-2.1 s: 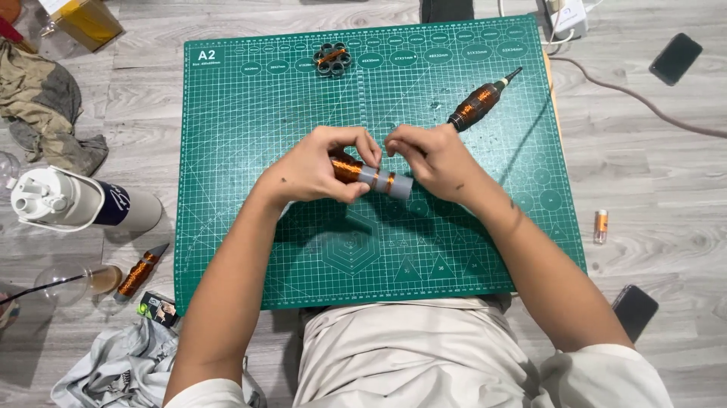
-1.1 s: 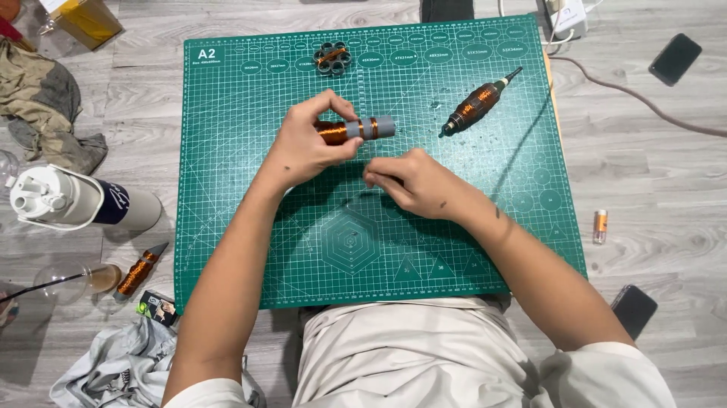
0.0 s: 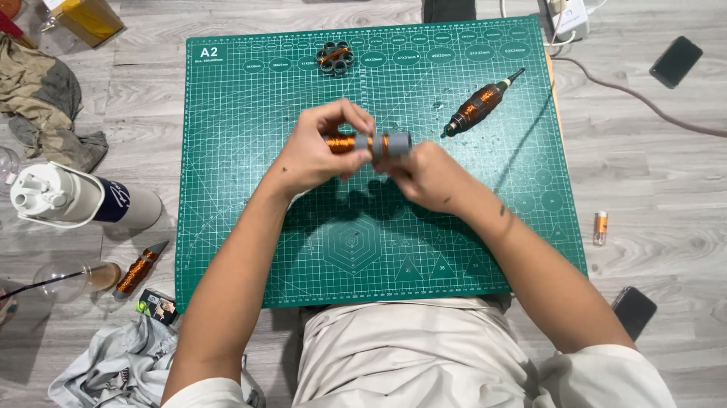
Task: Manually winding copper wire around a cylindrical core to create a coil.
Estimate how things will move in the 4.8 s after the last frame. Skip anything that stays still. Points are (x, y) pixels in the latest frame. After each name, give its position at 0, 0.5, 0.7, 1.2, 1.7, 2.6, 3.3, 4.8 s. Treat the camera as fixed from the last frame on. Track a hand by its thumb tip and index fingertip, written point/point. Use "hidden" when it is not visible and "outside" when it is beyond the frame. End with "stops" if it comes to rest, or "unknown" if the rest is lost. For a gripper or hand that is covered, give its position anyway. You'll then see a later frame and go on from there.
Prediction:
gray tube wound with copper wire: (362, 143) (360, 155) (356, 139) (359, 148) (365, 168) (351, 137) (375, 160) (358, 142)
left hand: (373, 158)/(367, 131) (371, 169)/(367, 144) (358, 150)/(356, 130) (367, 163)/(366, 141) (365, 184)/(368, 164) (362, 154)/(356, 127) (380, 174)/(385, 153) (363, 152)/(367, 133)
right hand: (385, 165)/(385, 176) (390, 160)/(387, 168) (374, 170)/(370, 183) (389, 165)/(392, 184) (394, 147)/(388, 160) (389, 159)/(373, 163) (406, 129)/(397, 140) (379, 162)/(379, 181)

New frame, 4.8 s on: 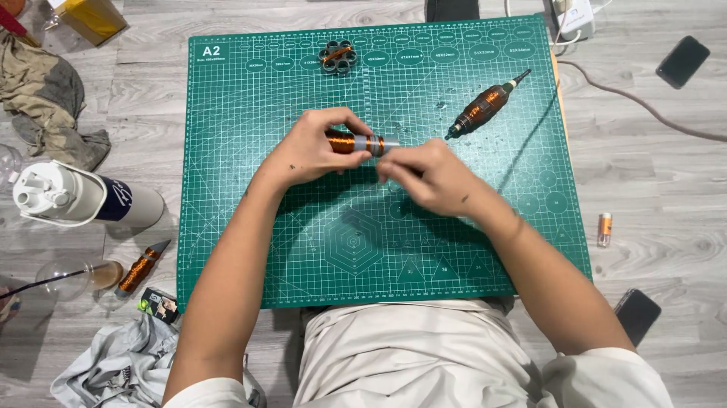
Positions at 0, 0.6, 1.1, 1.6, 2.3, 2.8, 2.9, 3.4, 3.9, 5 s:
gray tube wound with copper wire: (360, 143) (359, 139) (370, 145) (376, 164) (368, 145) (367, 175) (367, 174) (360, 135) (359, 132) (378, 170)
left hand: (365, 153)/(370, 134) (366, 151)/(364, 128) (385, 162)/(382, 133) (386, 181)/(387, 154) (380, 160)/(380, 130) (367, 192)/(374, 170) (374, 190)/(380, 165) (369, 145)/(363, 125) (370, 146)/(369, 118) (385, 185)/(388, 160)
right hand: (382, 164)/(382, 182) (377, 173)/(369, 183) (395, 154)/(395, 171) (406, 137)/(396, 145) (398, 152)/(392, 166) (398, 147)/(391, 164) (397, 144)/(390, 163) (383, 171)/(378, 188) (378, 175)/(378, 188) (401, 141)/(394, 155)

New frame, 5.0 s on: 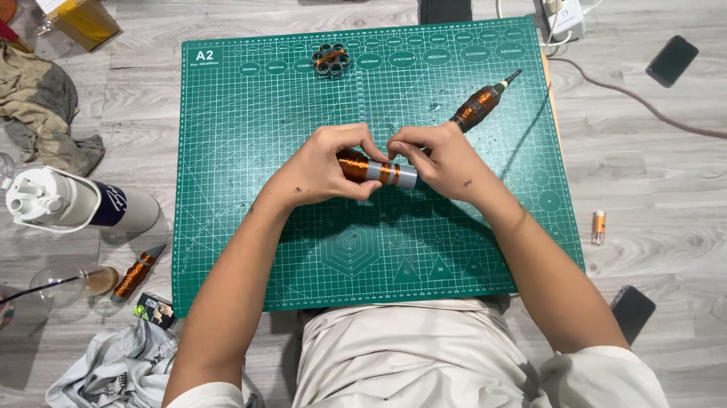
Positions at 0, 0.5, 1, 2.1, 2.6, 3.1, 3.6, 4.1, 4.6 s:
gray tube wound with copper wire: (373, 170) (358, 143) (361, 155) (358, 142) (356, 137) (367, 170) (361, 172) (357, 155) (351, 133)
left hand: (379, 185)/(382, 161) (364, 157)/(360, 133) (373, 173)/(374, 145) (362, 155)/(365, 133) (368, 153)/(367, 127) (377, 186)/(380, 161) (364, 190)/(370, 164) (362, 168)/(364, 147) (357, 144)/(355, 123)
right hand: (395, 141)/(388, 155) (380, 175)/(372, 189) (393, 156)/(382, 165) (386, 168)/(384, 183) (383, 170)/(370, 181) (391, 138)/(385, 154) (389, 146)/(384, 163) (381, 159)/(375, 176) (369, 181)/(358, 188)

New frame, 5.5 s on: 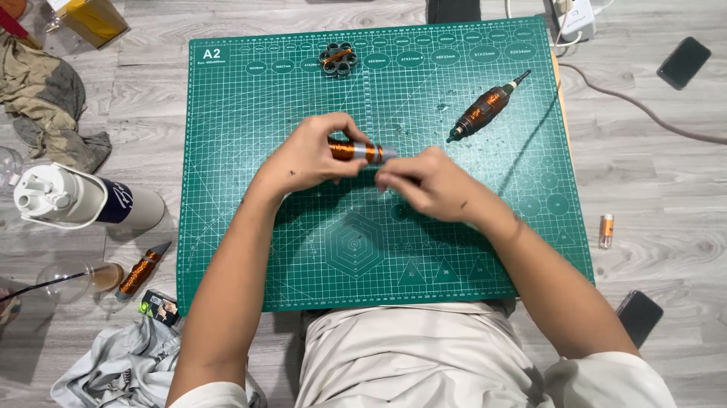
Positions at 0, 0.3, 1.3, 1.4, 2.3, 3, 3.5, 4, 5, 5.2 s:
gray tube wound with copper wire: (359, 151) (368, 174) (375, 170) (373, 165) (362, 146) (343, 128) (371, 174) (352, 140) (359, 150) (374, 171)
left hand: (364, 164)/(365, 144) (370, 191)/(378, 167) (383, 187)/(389, 161) (387, 186)/(393, 145) (367, 163)/(371, 137) (368, 146)/(367, 110) (380, 197)/(391, 168) (363, 159)/(365, 125) (365, 166)/(368, 140) (380, 192)/(384, 163)
right hand: (383, 176)/(376, 190) (403, 137)/(396, 154) (405, 138)/(394, 148) (404, 142)/(392, 150) (397, 153)/(388, 164) (380, 176)/(370, 185) (400, 157)/(392, 175) (382, 176)/(367, 181) (388, 172)/(381, 187) (402, 145)/(392, 158)

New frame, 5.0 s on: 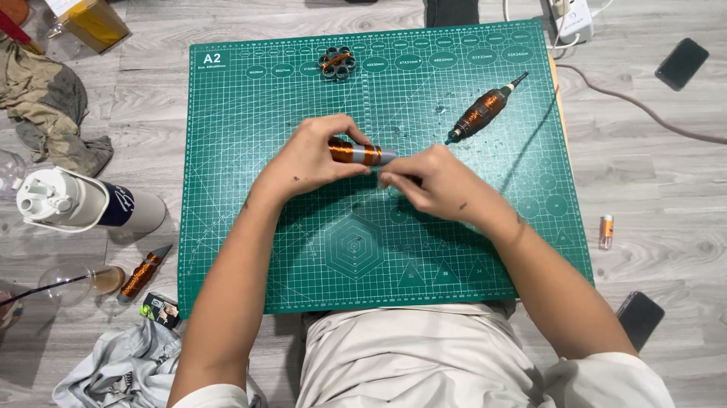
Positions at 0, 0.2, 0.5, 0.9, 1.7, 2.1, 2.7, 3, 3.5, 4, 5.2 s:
gray tube wound with copper wire: (358, 153) (372, 174) (354, 143) (370, 182) (355, 156) (361, 161) (366, 169) (359, 169) (369, 168) (357, 142) (362, 183)
left hand: (364, 168)/(367, 142) (379, 194)/(383, 165) (365, 164)/(362, 132) (378, 205)/(385, 175) (372, 182)/(374, 145) (367, 181)/(371, 155) (371, 192)/(377, 165) (377, 196)/(379, 159) (374, 187)/(379, 161) (370, 163)/(369, 127) (378, 206)/(380, 173)
right hand: (387, 174)/(380, 189) (400, 147)/(390, 160) (378, 180)/(368, 191) (400, 149)/(395, 169) (387, 175)/(383, 187) (390, 169)/(383, 188) (392, 175)/(386, 196) (392, 152)/(383, 165) (401, 167)/(392, 182) (384, 176)/(372, 186) (390, 156)/(377, 169)

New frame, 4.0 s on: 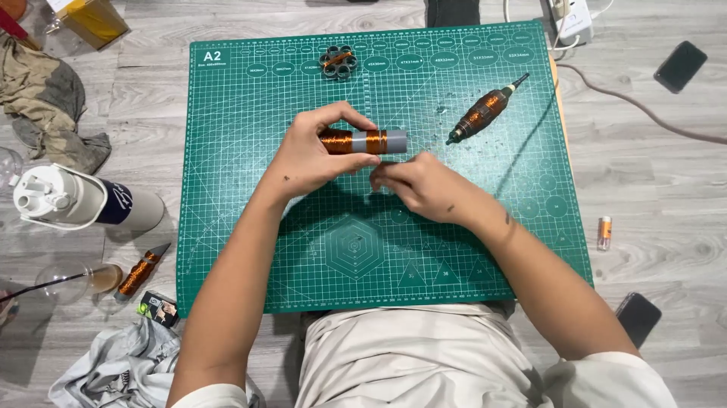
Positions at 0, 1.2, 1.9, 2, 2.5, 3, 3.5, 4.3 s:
gray tube wound with copper wire: (359, 142) (364, 182) (350, 168) (345, 148) (351, 159) (367, 183) (356, 154) (360, 182)
left hand: (371, 163)/(371, 126) (380, 206)/(382, 172) (367, 194)/(366, 160) (365, 171)/(359, 136) (369, 187)/(367, 149) (372, 206)/(379, 177) (361, 171)/(362, 145) (366, 210)/(370, 177)
right hand: (385, 175)/(373, 186) (392, 155)/(378, 169) (385, 169)/(372, 182) (372, 182)/(365, 201) (386, 170)/(379, 192) (398, 161)/(389, 184) (386, 174)/(380, 197) (394, 156)/(387, 168)

